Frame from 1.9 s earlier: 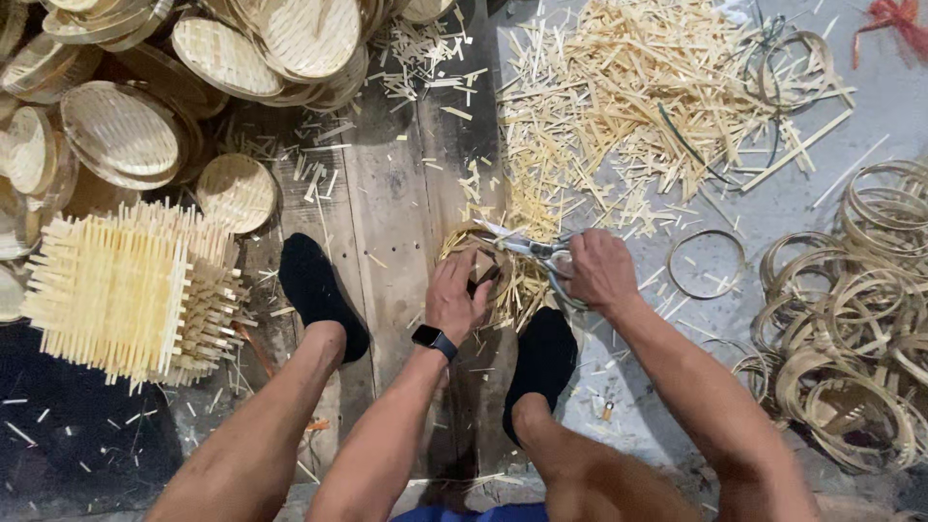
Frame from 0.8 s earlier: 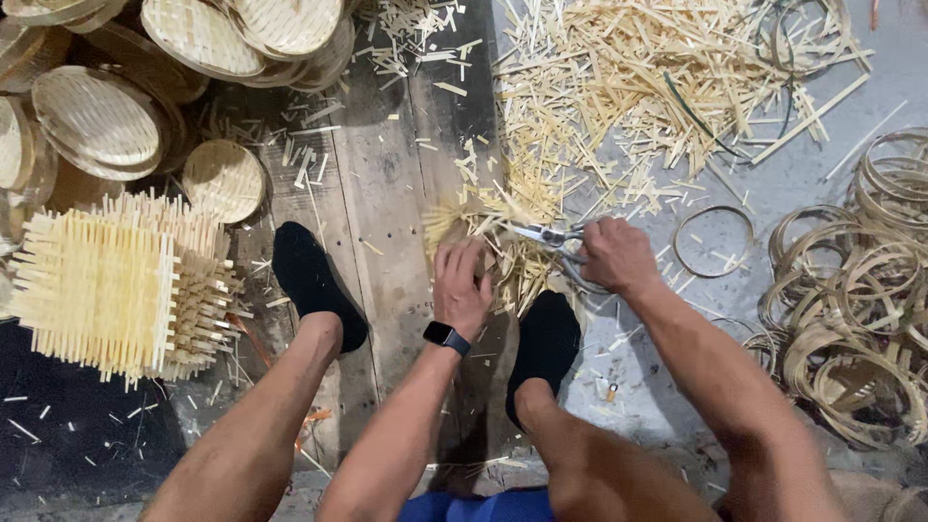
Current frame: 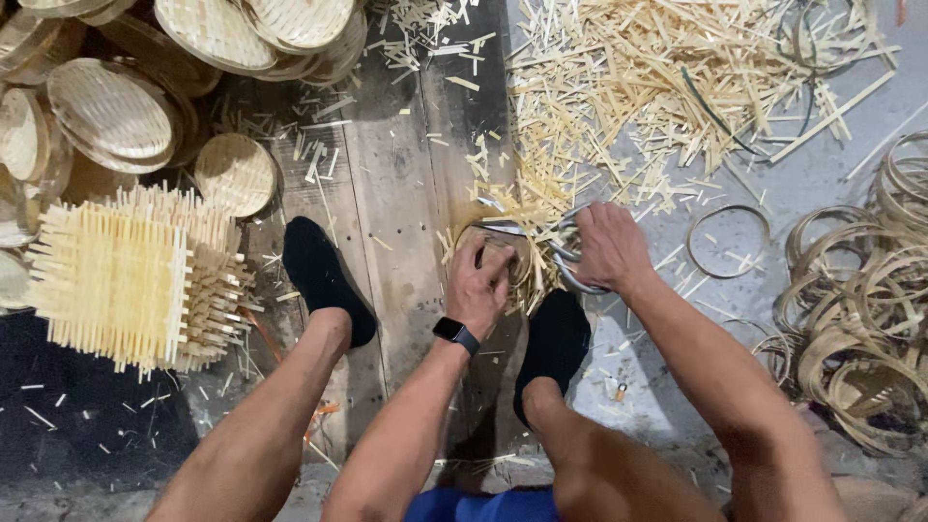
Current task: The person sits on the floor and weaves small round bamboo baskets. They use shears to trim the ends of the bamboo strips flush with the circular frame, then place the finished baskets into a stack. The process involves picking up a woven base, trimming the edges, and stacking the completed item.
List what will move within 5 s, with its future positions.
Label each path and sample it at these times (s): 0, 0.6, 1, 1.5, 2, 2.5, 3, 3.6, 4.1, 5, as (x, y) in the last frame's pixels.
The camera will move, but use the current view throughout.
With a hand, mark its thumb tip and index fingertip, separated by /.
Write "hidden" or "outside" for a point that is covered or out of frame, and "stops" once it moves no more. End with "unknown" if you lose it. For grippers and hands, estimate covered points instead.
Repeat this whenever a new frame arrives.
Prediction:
large metal shears: (548, 241) (626, 187) (629, 207) (629, 207) (622, 200) (621, 205) (630, 273) (560, 250) (567, 245) (554, 241)
left hand: (500, 273)/(509, 248) (492, 267)/(504, 243) (510, 294)/(521, 279) (495, 291)/(516, 281) (485, 287)/(495, 247) (501, 271)/(490, 232) (507, 269)/(471, 244) (508, 266)/(471, 248) (499, 270)/(473, 237) (489, 289)/(502, 246)
right hand: (570, 248)/(584, 224) (622, 242)/(660, 212) (516, 248)/(526, 235) (520, 245)/(527, 238) (611, 249)/(643, 221) (611, 249)/(649, 217) (629, 311)/(637, 301) (582, 263)/(604, 255) (593, 251)/(608, 241) (583, 254)/(603, 237)

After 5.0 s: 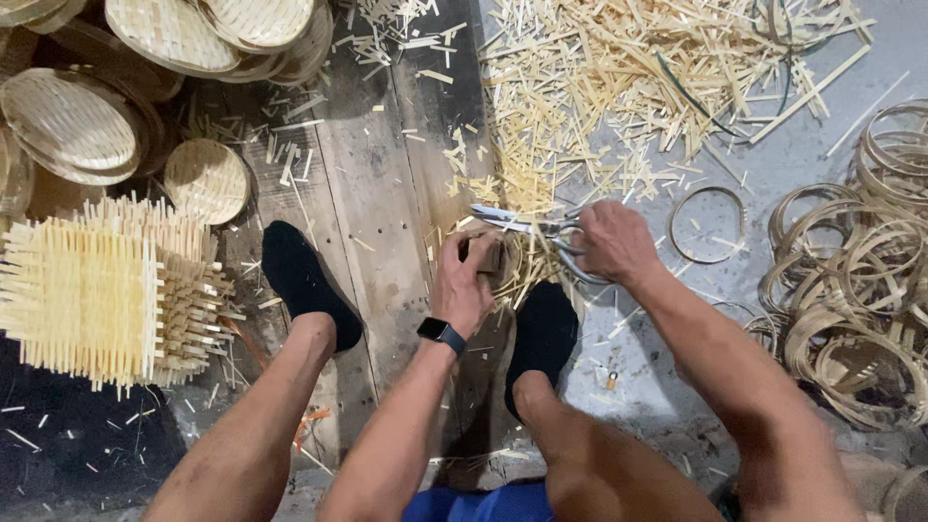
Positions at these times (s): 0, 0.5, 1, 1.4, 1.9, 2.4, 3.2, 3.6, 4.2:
large metal shears: (544, 229) (549, 232) (605, 198) stops
small round bamboo basket: (481, 257) (484, 252) (486, 256) (492, 262) (494, 261) (489, 260) (491, 265) (505, 266) (483, 258)
round wooden mold with block handle: (483, 257) (487, 255) (489, 257) (495, 262) (496, 261) (491, 259) (500, 272) (575, 250) (591, 269)
left hand: (479, 280)/(491, 236) (492, 281)/(503, 240) (481, 256)/(469, 231) (464, 246)/(455, 236) (465, 244)/(456, 240) (469, 274)/(475, 273) (462, 259)/(465, 255) (469, 269)/(461, 250) (448, 248)/(445, 235)
right hand: (574, 242)/(593, 224) (581, 241)/(599, 229) (604, 238)/(631, 205) (515, 236)/(516, 230) (517, 233)/(520, 230) (522, 262)/(521, 263) (510, 269)/(520, 276) (610, 247)/(572, 247) (623, 263)/(593, 263)

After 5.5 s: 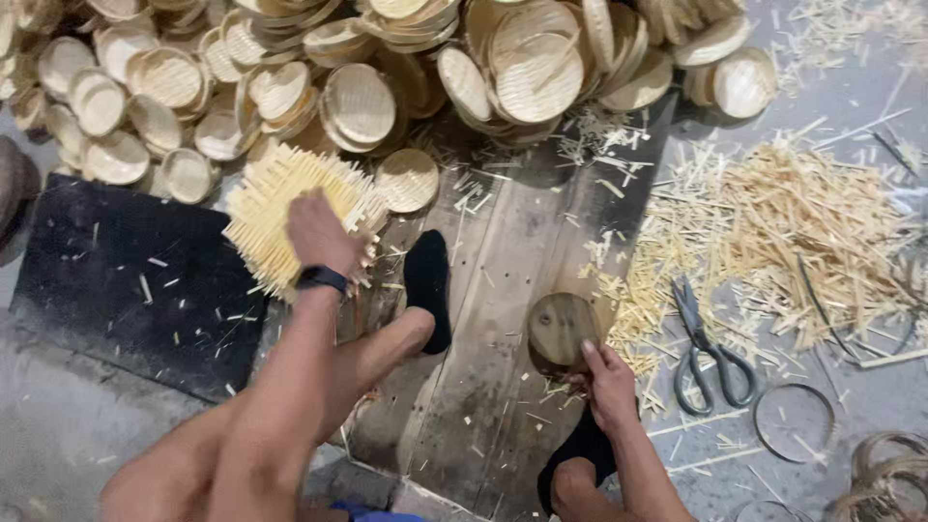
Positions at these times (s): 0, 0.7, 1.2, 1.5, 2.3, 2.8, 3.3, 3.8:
woven bamboo mat shaped into a basket: (294, 215) (551, 282) (568, 320) (568, 315) (612, 338) stops
thin bamboo ring: (793, 422) (793, 422) (793, 422) (793, 422) (860, 428) outside outside (667, 470)
left hand: (366, 234)/(314, 183) (524, 333)/(542, 316) (526, 316)/(521, 303) (523, 317)/(517, 306) (513, 275)/(496, 252) (650, 342)/(654, 364) (617, 319)/(612, 391) (585, 299)/(647, 349)
right hand: (587, 346)/(578, 350) (635, 338)/(607, 328) (590, 341)/(594, 339) (594, 337)/(603, 337) (850, 428)/(858, 429) (682, 400)/(704, 389) (633, 422)/(649, 410) (733, 381)/(712, 354)

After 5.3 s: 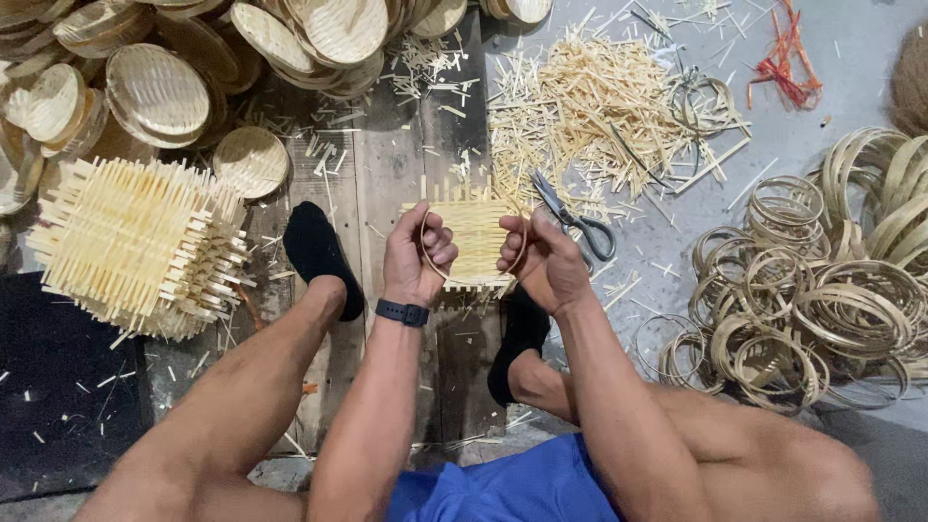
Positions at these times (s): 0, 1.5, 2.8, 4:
thin bamboo ring: (473, 244) (441, 241) (445, 261) (453, 270)
left hand: (421, 202)/(427, 224) (407, 238)/(401, 232) (418, 253)/(409, 250) (451, 232)/(441, 242)
right hand: (540, 214)/(507, 226) (475, 235)/(481, 230) (478, 256)/(482, 252) (475, 247)/(481, 259)

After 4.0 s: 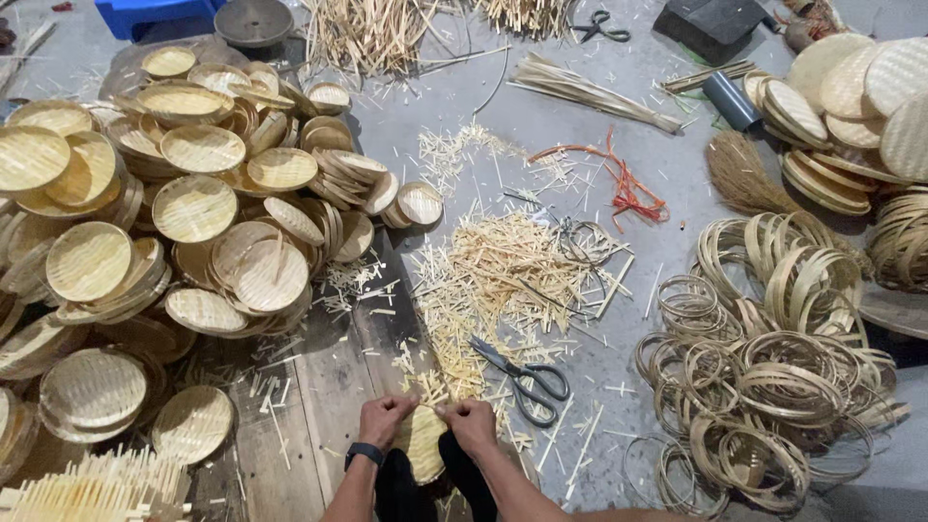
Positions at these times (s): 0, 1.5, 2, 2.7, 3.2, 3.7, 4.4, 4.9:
large metal shears: (521, 377) (482, 399) (448, 410) (454, 390) (439, 381) (438, 381) (435, 387) (425, 381)
woven bamboo mat shaped into a basket: (423, 428) (390, 389) (376, 390) (386, 386) (384, 379) (388, 384) (382, 382) (379, 386)
left hand: (414, 399)/(408, 410) (390, 425)/(401, 392) (402, 416)/(382, 390) (395, 420)/(387, 390) (403, 409)/(393, 384) (394, 420)/(384, 386) (398, 420)/(387, 393) (396, 422)/(393, 396)
right hand: (438, 407)/(448, 417) (478, 419)/(505, 413) (436, 424)/(456, 450) (472, 401)/(488, 384) (452, 393)/(468, 373) (461, 390)/(469, 372) (453, 402)/(473, 382) (442, 398)/(460, 381)

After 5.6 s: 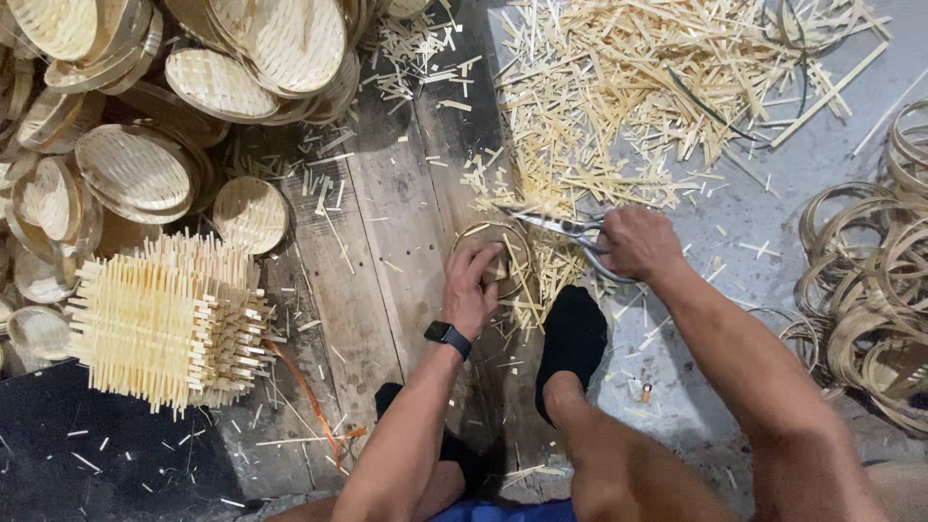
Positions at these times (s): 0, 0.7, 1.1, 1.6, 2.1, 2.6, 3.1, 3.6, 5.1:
large metal shears: (576, 232) (585, 239) (642, 215) stops
round wooden mold with block handle: (492, 260) (497, 267) (497, 273) (508, 283) (498, 274) (516, 274) (546, 278) (532, 288) (479, 272)
woven bamboo mat shaped into a basket: (492, 260) (497, 267) (498, 273) (509, 281) (498, 272) (503, 271) (477, 275) outside hidden
left hand: (486, 287)/(497, 249) (479, 287)/(511, 263) (473, 256)/(462, 248) (482, 265)/(473, 263) (477, 283)/(484, 284) (496, 266)/(492, 250) (458, 250)/(456, 257) (449, 224)/(451, 207) (182, 328)/(187, 330)
right hand: (592, 246)/(619, 231) (608, 248)/(625, 243) (598, 250)/(615, 228) (531, 257)/(538, 260) (535, 283)/(537, 288) (507, 292)/(518, 280) (574, 276)/(553, 293) (557, 288)/(537, 297) (521, 281)/(515, 291)

